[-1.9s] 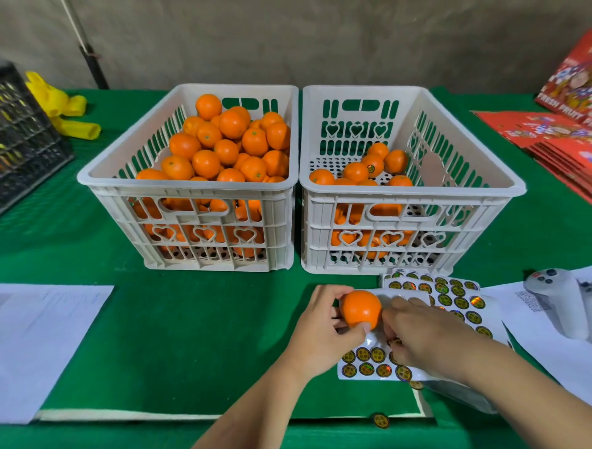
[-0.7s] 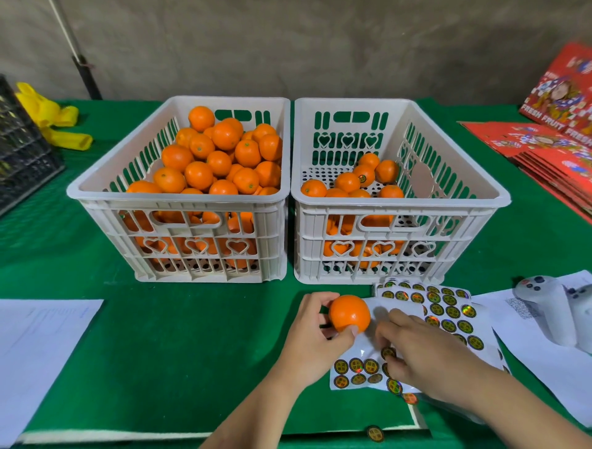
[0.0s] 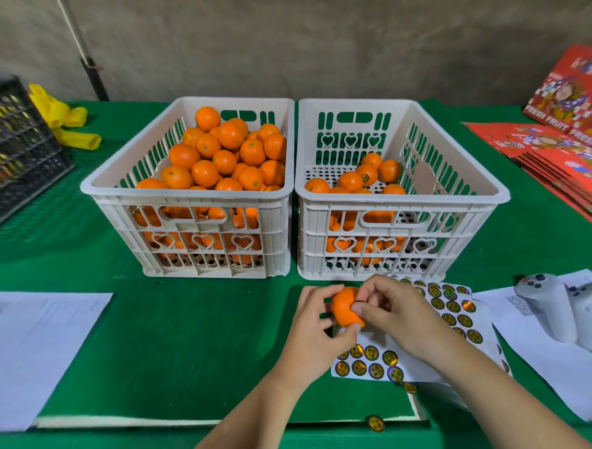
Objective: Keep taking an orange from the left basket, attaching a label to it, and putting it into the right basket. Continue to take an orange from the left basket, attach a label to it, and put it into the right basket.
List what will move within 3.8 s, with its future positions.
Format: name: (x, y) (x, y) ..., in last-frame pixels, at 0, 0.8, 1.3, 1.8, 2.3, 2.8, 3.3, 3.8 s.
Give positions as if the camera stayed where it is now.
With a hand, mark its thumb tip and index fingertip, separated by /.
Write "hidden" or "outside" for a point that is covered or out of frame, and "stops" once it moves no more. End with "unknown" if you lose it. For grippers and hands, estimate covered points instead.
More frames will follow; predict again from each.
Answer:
orange: (349, 307) (337, 179) (327, 170) stops
orange: hidden hidden hidden (236, 186) (334, 289) (344, 311) (341, 309) (331, 302)
round holographic sticker: hidden hidden hidden hidden (369, 352) (369, 352) (367, 307) hidden
left hand: (360, 324)/(345, 286) (255, 158)/(256, 160) unknown
right hand: (352, 309)/(358, 303) (316, 173)/(338, 140) (329, 174)/(336, 167) (333, 173)/(336, 166) (347, 230)/(342, 207) (357, 369)/(351, 341) (371, 310)/(366, 307) (345, 327)/(338, 284)

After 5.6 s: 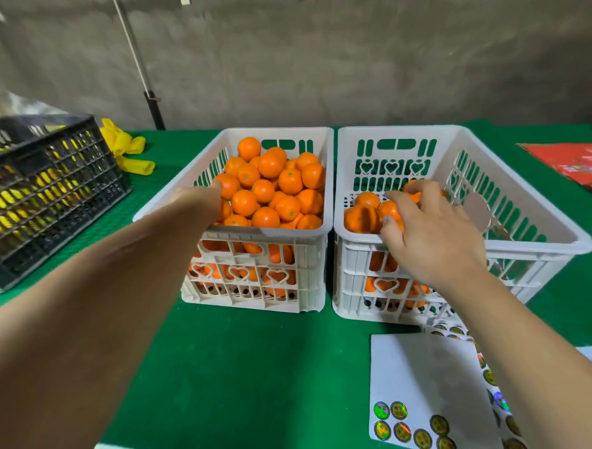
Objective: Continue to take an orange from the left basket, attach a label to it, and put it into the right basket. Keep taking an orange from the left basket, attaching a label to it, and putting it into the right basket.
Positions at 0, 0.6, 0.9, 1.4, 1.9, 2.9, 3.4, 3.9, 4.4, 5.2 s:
orange: hidden (359, 308) (368, 351) (372, 356) (370, 357) (404, 221) hidden hidden hidden hidden
orange: (288, 208) (288, 208) (288, 208) (288, 208) (288, 208) (288, 208) (293, 198) (299, 188) (305, 177) (375, 353)
round holographic sticker: (399, 409) (399, 409) (399, 409) (386, 377) (374, 347) (393, 230) hidden hidden hidden hidden
left hand: (216, 210)/(213, 178) (369, 333)/(354, 288) (380, 377)/(372, 336) (384, 382)/(374, 335) (381, 383)/(372, 335) (329, 247)/(334, 228) (287, 225)/(292, 208) (289, 216)/(286, 199) (311, 191)/(311, 163) (388, 381)/(376, 331)
right hand: (388, 213)/(391, 195) (391, 224)/(393, 206) (394, 338)/(399, 310) (386, 418)/(386, 396) (374, 353)/(381, 355) (392, 227)/(414, 190) (382, 212)/(385, 193) (385, 214)/(384, 198) (385, 213)/(385, 200) (414, 369)/(407, 352)

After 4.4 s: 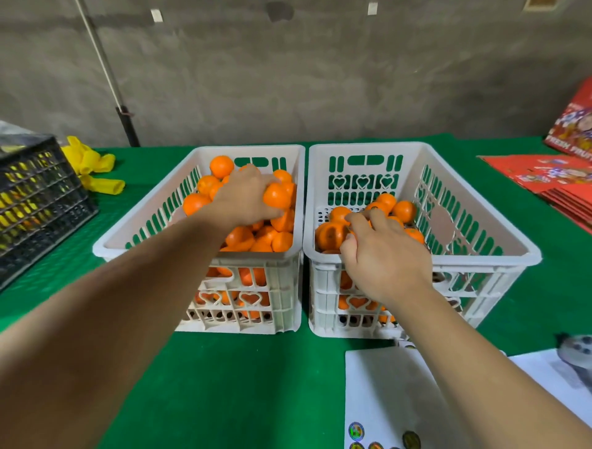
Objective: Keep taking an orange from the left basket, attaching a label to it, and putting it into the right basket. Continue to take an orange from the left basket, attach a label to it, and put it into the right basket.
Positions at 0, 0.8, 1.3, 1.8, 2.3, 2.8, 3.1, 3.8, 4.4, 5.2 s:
orange: (277, 196) (350, 373) (363, 387) (361, 385) (361, 384) (359, 385) (357, 383) (358, 386) (352, 396) (383, 198)
white sticker sheet: (398, 405) (398, 405) (398, 405) (398, 404) (396, 413) (393, 426) stops
round holographic sticker: hidden outside outside (407, 448) outside (372, 373) (355, 370) (360, 382) hidden hidden
round holographic sticker: hidden outside outside hidden hidden hidden hidden (369, 384) (384, 378) (386, 380)
left hand: (283, 211)/(281, 182) (364, 401)/(351, 349) (372, 417)/(362, 359) (372, 413)/(356, 355) (372, 413)/(356, 354) (371, 414)/(358, 356) (366, 407)/(353, 351) (359, 378)/(362, 358) (359, 379)/(358, 369) (392, 196)/(372, 165)
right hand: (352, 233)/(353, 219) (387, 387)/(380, 370) outside/(407, 445) outside outside (388, 376)/(385, 374) (375, 377)/(372, 372) (371, 377)/(371, 359) (384, 369)/(385, 350) (385, 375)/(385, 361)

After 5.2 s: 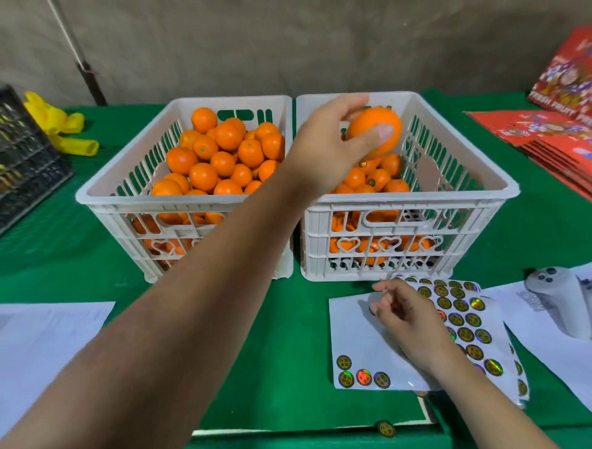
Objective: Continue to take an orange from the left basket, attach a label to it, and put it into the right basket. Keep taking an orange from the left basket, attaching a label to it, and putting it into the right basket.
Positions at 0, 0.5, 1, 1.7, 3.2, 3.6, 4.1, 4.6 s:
orange: hidden hidden hidden (356, 308) (362, 304) (364, 295) (345, 172) hidden
white sticker sheet: (382, 343) (382, 343) (382, 343) (382, 343) (394, 343) (385, 359) (371, 347) (371, 347)
round holographic sticker: (374, 309) (372, 310) (372, 308) (376, 297) (365, 303) (370, 299) (341, 168) hidden
left hand: (384, 127)/(364, 99) (240, 182)/(238, 178) (231, 200)/(225, 201) (367, 331)/(353, 286) (371, 323)/(353, 281) (362, 321)/(348, 280) (269, 167)/(276, 158) (210, 188)/(213, 167)
right hand: (372, 307)/(372, 294) (372, 308)/(368, 297) (372, 309)/(369, 296) (380, 300)/(377, 285) (359, 309)/(355, 284) (361, 305)/(359, 276) (329, 176)/(344, 151) (334, 173)/(345, 158)

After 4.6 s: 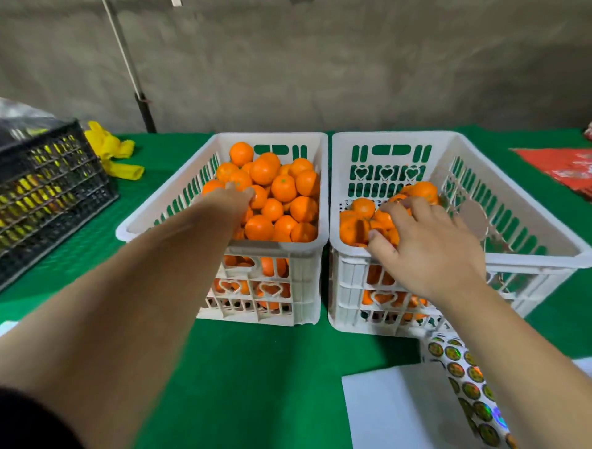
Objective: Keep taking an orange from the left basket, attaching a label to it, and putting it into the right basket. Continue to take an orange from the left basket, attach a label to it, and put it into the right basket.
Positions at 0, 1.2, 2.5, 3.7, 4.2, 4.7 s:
orange: hidden (347, 364) (345, 360) (361, 286) hidden hidden
orange: (255, 201) (255, 201) (255, 201) (255, 201) (267, 207) (279, 214)
white sticker sheet: (404, 419) (393, 387) (396, 393) stops
left hand: (242, 223)/(246, 202) (355, 385)/(337, 340) (351, 377)/(328, 335) (331, 289)/(342, 286) unknown
right hand: (374, 226)/(385, 206) (374, 406)/(363, 371) (358, 389)/(359, 398) (344, 315)/(362, 254) (357, 219)/(371, 190) (361, 219)/(369, 200)

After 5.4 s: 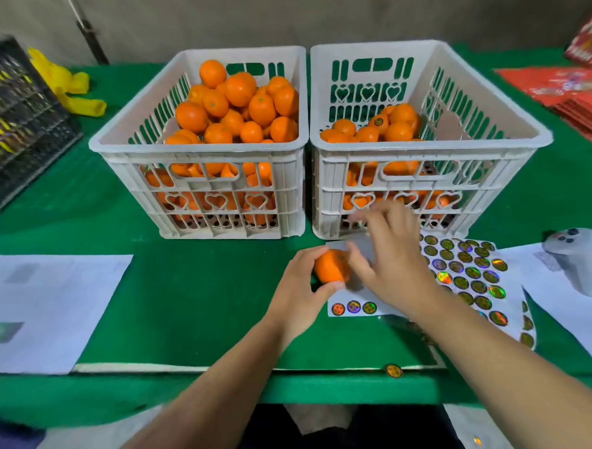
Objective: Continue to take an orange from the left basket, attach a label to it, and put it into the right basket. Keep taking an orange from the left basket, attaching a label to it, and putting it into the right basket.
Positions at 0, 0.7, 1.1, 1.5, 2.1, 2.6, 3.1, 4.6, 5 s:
round holographic sticker: (369, 307) (373, 304) (375, 302) (376, 301) (379, 292) (340, 264) hidden hidden hidden
right hand: (349, 245)/(351, 222) (374, 309)/(376, 308) (368, 303)/(367, 289) (374, 303)/(375, 286) (377, 309)/(376, 295) (339, 269)/(332, 253) (331, 268)/(331, 246) (350, 118)/(357, 112) (351, 118)/(357, 119)

